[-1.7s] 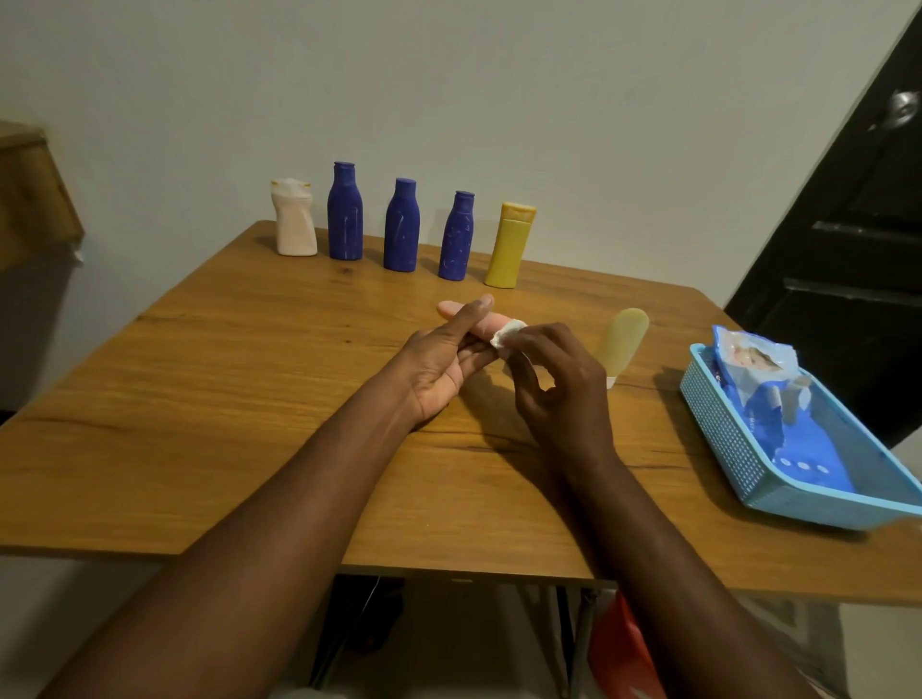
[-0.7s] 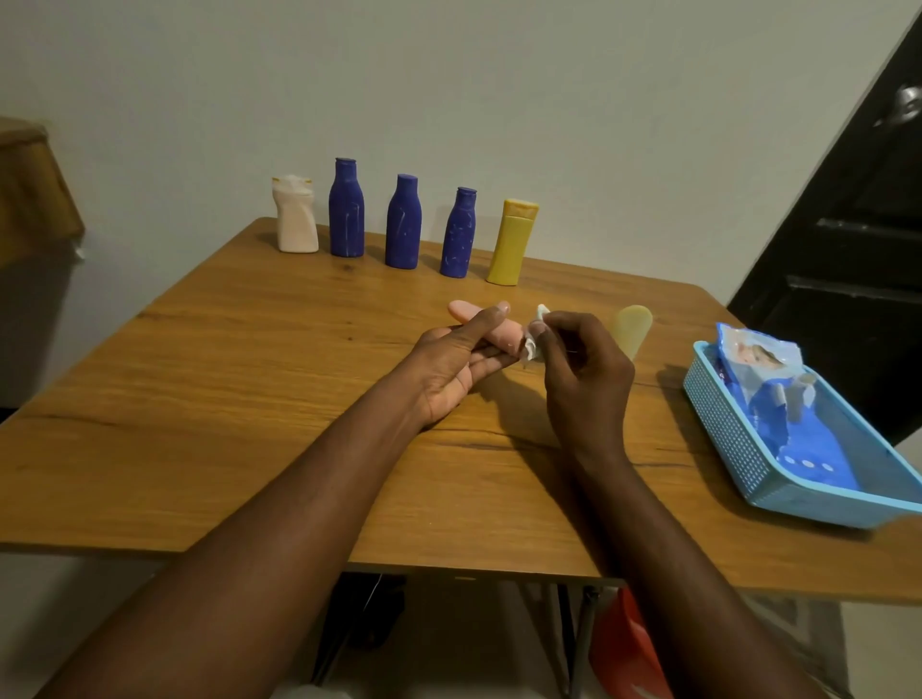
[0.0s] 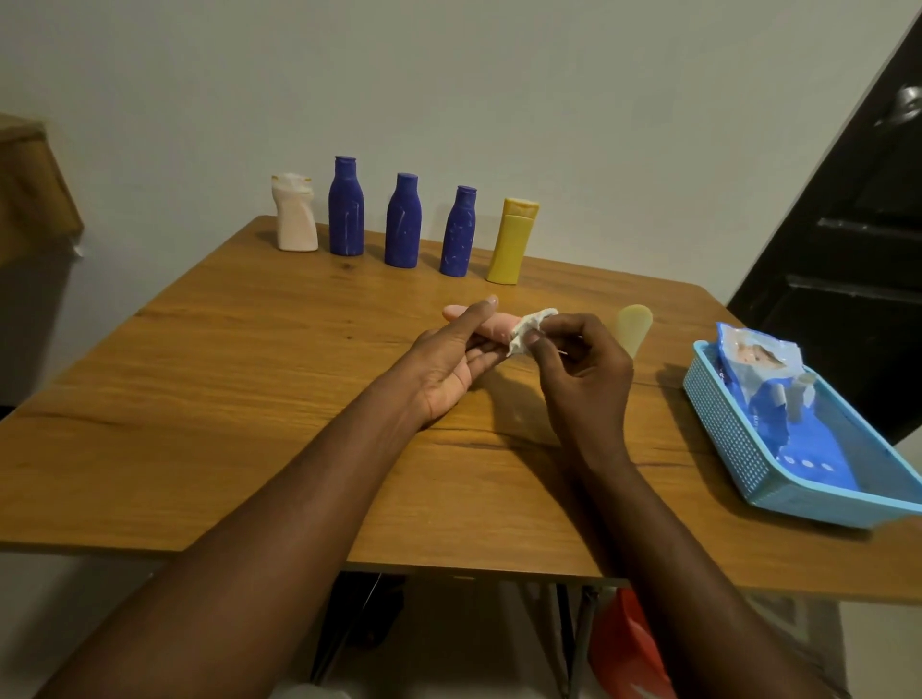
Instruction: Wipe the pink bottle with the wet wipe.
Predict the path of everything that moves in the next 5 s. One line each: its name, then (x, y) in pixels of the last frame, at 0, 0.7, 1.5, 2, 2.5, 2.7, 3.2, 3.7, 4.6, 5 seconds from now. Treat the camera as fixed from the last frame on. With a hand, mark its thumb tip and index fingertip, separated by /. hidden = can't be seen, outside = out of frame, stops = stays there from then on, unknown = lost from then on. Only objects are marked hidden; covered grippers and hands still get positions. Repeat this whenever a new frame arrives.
pink squeeze bottle: (487, 324) (486, 324) (497, 324) (498, 317) (503, 309) (493, 306) (483, 304) (485, 301) (520, 326) (519, 323)
white wet wipe: (529, 330) (523, 325) (533, 332) (530, 330) (521, 331) (508, 328) (507, 330) (492, 333) (540, 327) (532, 323)
left hand: (501, 307)/(493, 321) (511, 320)/(502, 325) (516, 332)/(508, 325) (506, 319)/(490, 312) (506, 317)/(474, 290) (506, 309)/(487, 299) (491, 310)/(499, 310) (490, 313)/(503, 310) (517, 326)/(531, 323) (510, 317)/(531, 324)
right hand: (536, 335)/(542, 324) (537, 358)/(521, 334) (539, 339)/(534, 326) (537, 334)/(524, 317) (522, 352)/(525, 317) (512, 356)/(512, 321) (511, 341)/(508, 314) (500, 359)/(495, 326) (554, 328)/(546, 316) (526, 342)/(531, 318)

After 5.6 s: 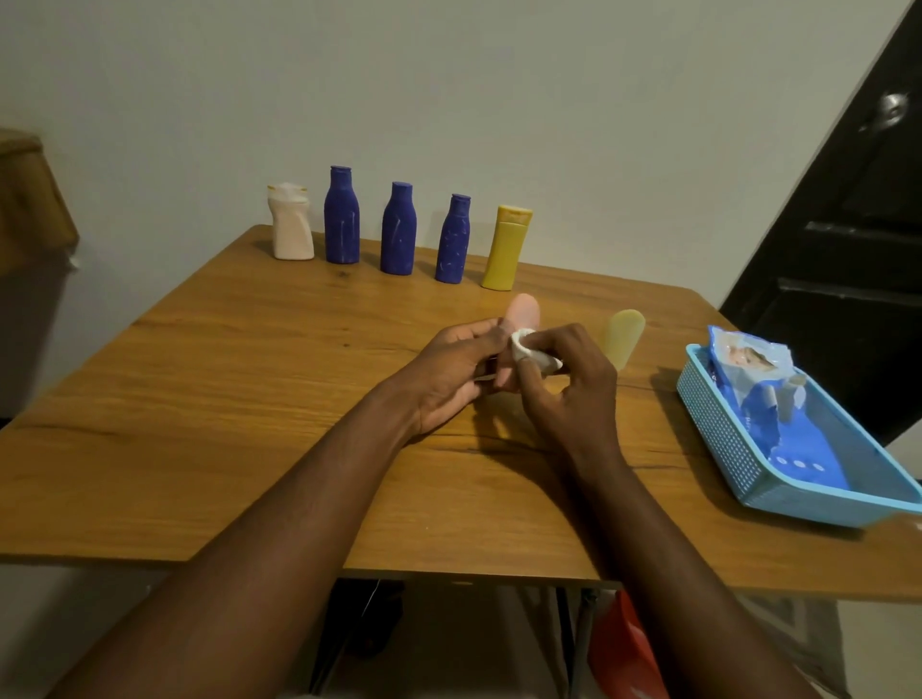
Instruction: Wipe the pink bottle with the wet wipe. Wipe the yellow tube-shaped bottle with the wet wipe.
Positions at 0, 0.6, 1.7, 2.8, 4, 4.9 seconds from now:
pink squeeze bottle: (516, 334) (530, 330) (569, 341) (572, 320) stops
white wet wipe: (527, 349) (552, 329) (618, 331) (590, 225) (552, 206) (566, 293)
yellow tube-shaped bottle: (506, 248) (506, 248) (506, 248) (506, 248) (500, 242) (507, 364)
left hand: (510, 334)/(526, 335) (527, 343)/(530, 309) (555, 349)/(554, 309) (514, 250)/(506, 220) (507, 223)/(506, 197) (520, 303)/(514, 283)
right hand: (524, 359)/(521, 347) (556, 334)/(554, 325) (625, 329)/(624, 321) (601, 226)/(596, 206) (561, 207)/(557, 199) (572, 327)/(559, 285)

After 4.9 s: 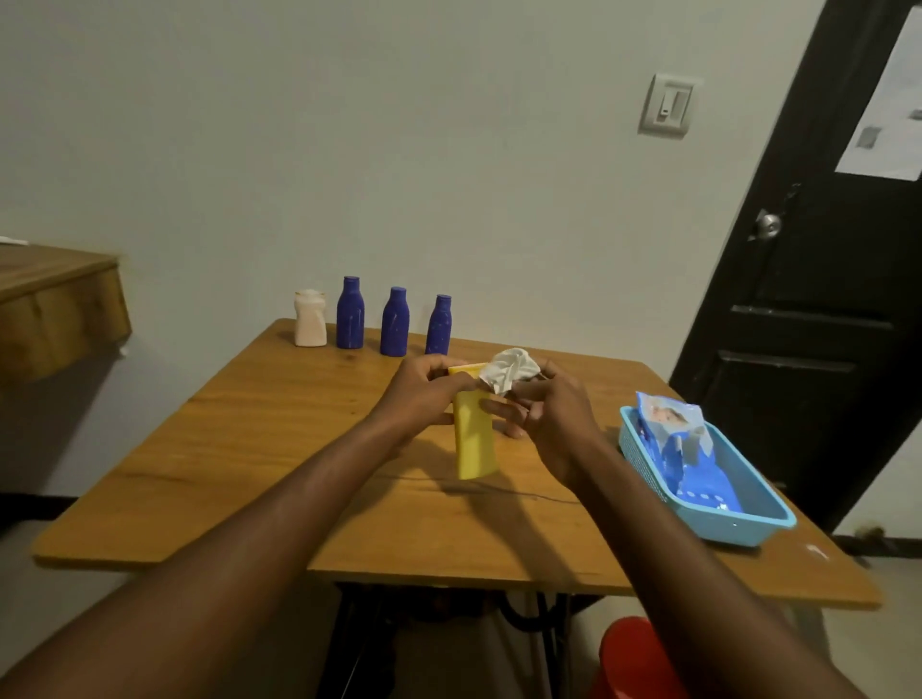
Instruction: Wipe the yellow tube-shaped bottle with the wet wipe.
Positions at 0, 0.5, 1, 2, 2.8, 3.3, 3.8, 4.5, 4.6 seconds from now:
white wet wipe: (509, 370) (480, 398) (473, 381) (444, 382) (463, 383) (494, 402) (466, 385) (455, 377) (473, 388)
yellow tube-shaped bottle: (473, 422) (464, 436) (466, 437) (463, 447) (464, 446) (468, 436) (459, 430) stops
left hand: (478, 378)/(475, 364) (465, 395)/(463, 385) (468, 426)/(457, 383) (461, 424)/(460, 394) (466, 426)/(456, 382) (461, 425)/(455, 387) (459, 405)/(472, 397) (448, 410)/(467, 396) (448, 409)/(466, 395)
right hand: (514, 394)/(504, 365) (491, 404)/(483, 381) (481, 396)/(473, 377) (456, 402)/(444, 386) (471, 407)/(461, 394) (497, 403)/(490, 395) (474, 396)/(470, 385) (471, 403)/(456, 380) (486, 407)/(475, 386)

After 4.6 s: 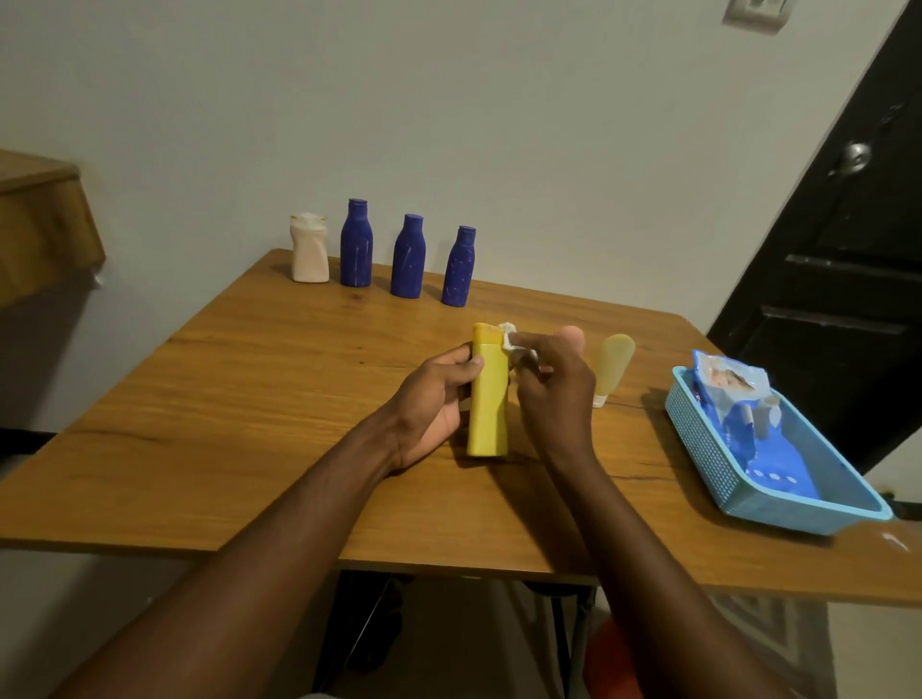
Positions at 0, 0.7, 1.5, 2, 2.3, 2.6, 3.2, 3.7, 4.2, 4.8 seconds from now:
white wet wipe: (511, 340) (499, 330) (482, 354) (465, 387) (454, 395) (449, 426) (459, 444) (480, 366) (471, 419) (468, 449)
yellow tube-shaped bottle: (488, 391) (477, 382) (472, 393) (476, 401) (470, 397) (475, 391) (480, 384) (469, 395) (466, 388) (472, 388)
left hand: (480, 365)/(499, 348) (463, 333)/(489, 337) (476, 344)/(482, 347) (485, 349)/(488, 359) (466, 336)/(479, 354) (468, 335)/(488, 348) (464, 337)/(491, 348) (466, 334)/(489, 352) (466, 331)/(484, 351) (476, 334)/(471, 337)
right hand: (525, 364)/(513, 337) (508, 358)/(501, 332) (494, 391)/(483, 360) (486, 426)/(468, 390) (467, 435)/(456, 401) (467, 463)/(451, 430) (469, 486)/(452, 453) (492, 391)/(480, 368) (483, 440)/(466, 423) (472, 490)/(466, 465)

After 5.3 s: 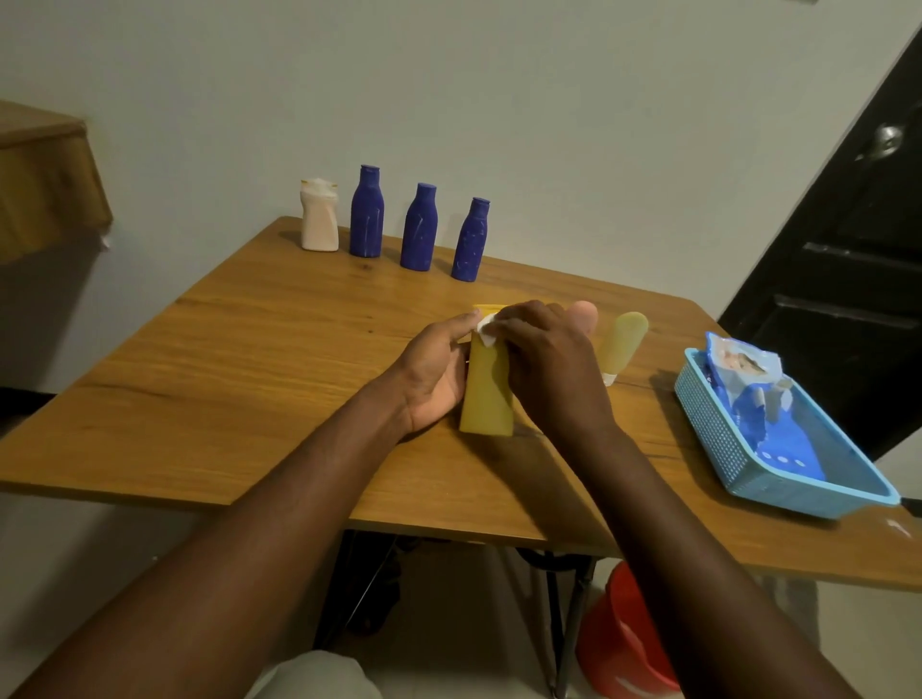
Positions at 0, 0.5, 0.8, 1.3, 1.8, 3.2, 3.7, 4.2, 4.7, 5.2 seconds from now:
white wet wipe: (487, 329) (478, 381) (495, 320) (472, 378) (467, 411) (528, 284) (500, 301) (527, 287) (524, 278) (518, 363)
yellow tube-shaped bottle: (488, 373) (491, 367) (490, 375) (491, 357) (480, 354) (498, 366) (495, 369) (497, 365) (495, 355) (466, 335)
left hand: (481, 316)/(502, 327) (478, 311)/(503, 329) (484, 320)/(502, 318) (493, 313)/(506, 302) (496, 307)/(491, 302) (515, 355)/(526, 313) (514, 354)/(526, 318) (515, 353)/(524, 311) (516, 327)/(513, 306) (492, 315)/(487, 316)
right hand: (504, 355)/(487, 331) (493, 424)/(482, 392) (508, 362)/(496, 332) (489, 421)/(474, 392) (480, 453)/(464, 417) (555, 297)/(535, 278) (527, 302)/(496, 291) (547, 291)/(527, 273) (539, 297)/(527, 270) (527, 366)/(520, 349)

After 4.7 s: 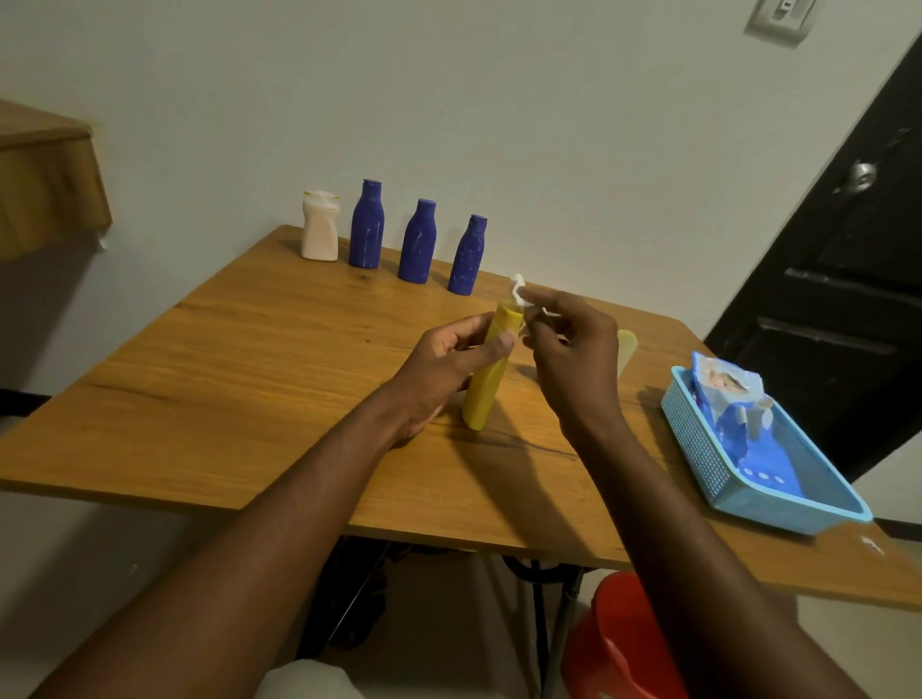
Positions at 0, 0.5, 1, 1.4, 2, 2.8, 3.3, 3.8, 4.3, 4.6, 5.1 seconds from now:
white wet wipe: (521, 294) (513, 375) (490, 393) (474, 405) (454, 413) (492, 374) (497, 365) (489, 327) (490, 351) (495, 335) (490, 352)
yellow tube-shaped bottle: (491, 368) (463, 347) (452, 333) (452, 333) (452, 334) (472, 358) (470, 356) (480, 369) (470, 367) (471, 362) (469, 358)
left hand: (513, 341)/(509, 321) (489, 329)/(484, 329) (475, 316)/(467, 309) (475, 316)/(468, 310) (477, 316)/(466, 308) (483, 309)/(490, 316) (466, 302)/(475, 309) (473, 311)/(501, 329) (467, 300)/(471, 299) (483, 306)/(507, 318) (484, 293)/(492, 304)
right hand: (535, 313)/(524, 286) (521, 379)/(516, 362) (494, 390)/(495, 381) (481, 400)/(484, 390) (462, 408)/(467, 401) (497, 385)/(488, 369) (504, 364)/(498, 350) (502, 343)/(490, 325) (499, 352)/(492, 340) (503, 334)/(499, 318) (494, 359)/(486, 340)

